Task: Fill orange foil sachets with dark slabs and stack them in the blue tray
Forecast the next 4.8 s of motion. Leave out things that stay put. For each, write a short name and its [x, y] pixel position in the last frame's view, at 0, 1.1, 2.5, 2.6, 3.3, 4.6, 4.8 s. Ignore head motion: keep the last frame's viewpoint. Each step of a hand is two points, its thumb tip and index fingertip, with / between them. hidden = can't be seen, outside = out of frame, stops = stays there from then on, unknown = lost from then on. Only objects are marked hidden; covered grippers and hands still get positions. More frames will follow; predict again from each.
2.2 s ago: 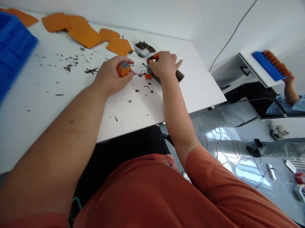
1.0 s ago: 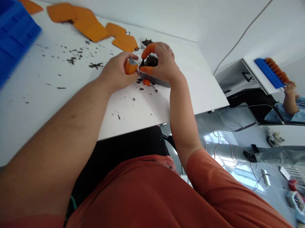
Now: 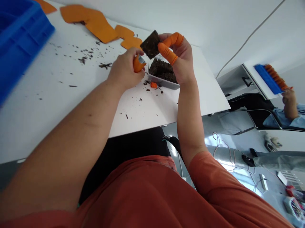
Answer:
orange foil sachet: [139, 63] [138, 59] [137, 59] [135, 57] [139, 59] stops
dark square slab: [151, 44] [151, 52] [146, 49] [145, 48] [147, 50] [147, 44] [145, 45]
left hand: [142, 72]/[142, 57] [139, 73]/[140, 46] [136, 75]/[137, 39] [134, 73]/[135, 37] [138, 77]/[139, 38] [147, 73]/[136, 26] [143, 76]/[139, 30]
right hand: [157, 47]/[163, 50] [157, 47]/[165, 52] [151, 37]/[157, 49] [149, 38]/[155, 50] [149, 40]/[157, 51] stops

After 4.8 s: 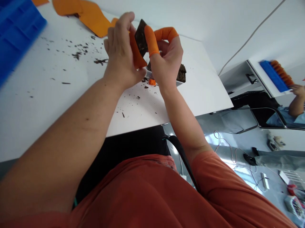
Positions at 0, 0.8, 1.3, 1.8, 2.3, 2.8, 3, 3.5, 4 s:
orange foil sachet: [137, 53] [134, 58] [133, 59] [124, 54] [126, 56] [123, 55] [124, 57] [128, 58] [131, 52]
dark square slab: [142, 38] [137, 44] [134, 48] [127, 44] [128, 48] hidden hidden hidden hidden
left hand: [141, 73]/[135, 22] [142, 72]/[130, 25] [132, 66]/[120, 30] [124, 61]/[106, 28] [124, 61]/[105, 29] [122, 58]/[102, 27] [123, 57]/[104, 27] [129, 55]/[108, 29] [134, 64]/[125, 38]

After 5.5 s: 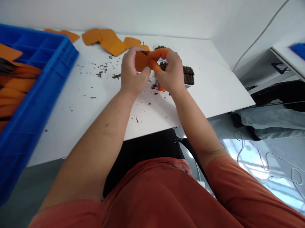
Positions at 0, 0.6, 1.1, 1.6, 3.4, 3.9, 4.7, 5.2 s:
left hand: [151, 67]/[144, 55] [151, 61]/[142, 53] [144, 54]/[140, 59] [143, 57]/[136, 59] [149, 54]/[144, 62] [145, 54]/[142, 62] [144, 53]/[144, 60] [147, 53]/[143, 58]
right hand: [151, 62]/[149, 58] [154, 62]/[148, 57] [153, 62]/[149, 57] [156, 65]/[149, 59] [155, 68]/[152, 61] [157, 62]/[154, 58] [151, 69]/[147, 59] [153, 60]/[150, 55]

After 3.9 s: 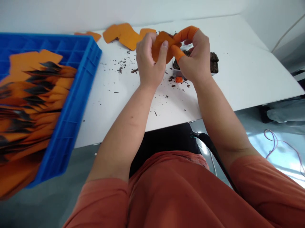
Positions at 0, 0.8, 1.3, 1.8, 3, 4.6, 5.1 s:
orange foil sachet: [163, 47] [160, 47] [160, 46] [160, 46] [164, 47] [169, 34] [165, 40]
left hand: [163, 41]/[159, 51] [163, 40]/[162, 49] [166, 39]/[161, 46] [161, 39]/[161, 48] [164, 39]/[163, 45] unknown
right hand: [176, 50]/[173, 45] [168, 59]/[165, 48] [170, 48]/[168, 43] [174, 48]/[176, 26] [172, 45]/[171, 43] [179, 37]/[178, 42] unknown

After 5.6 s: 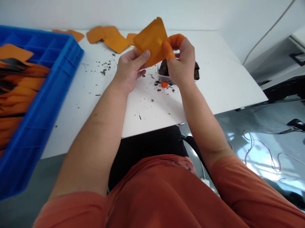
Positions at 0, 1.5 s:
orange foil sachet: [152, 42] [150, 51]
left hand: [152, 50]/[146, 53] [146, 42]/[141, 59]
right hand: [165, 46]/[164, 49] [151, 60]/[158, 64]

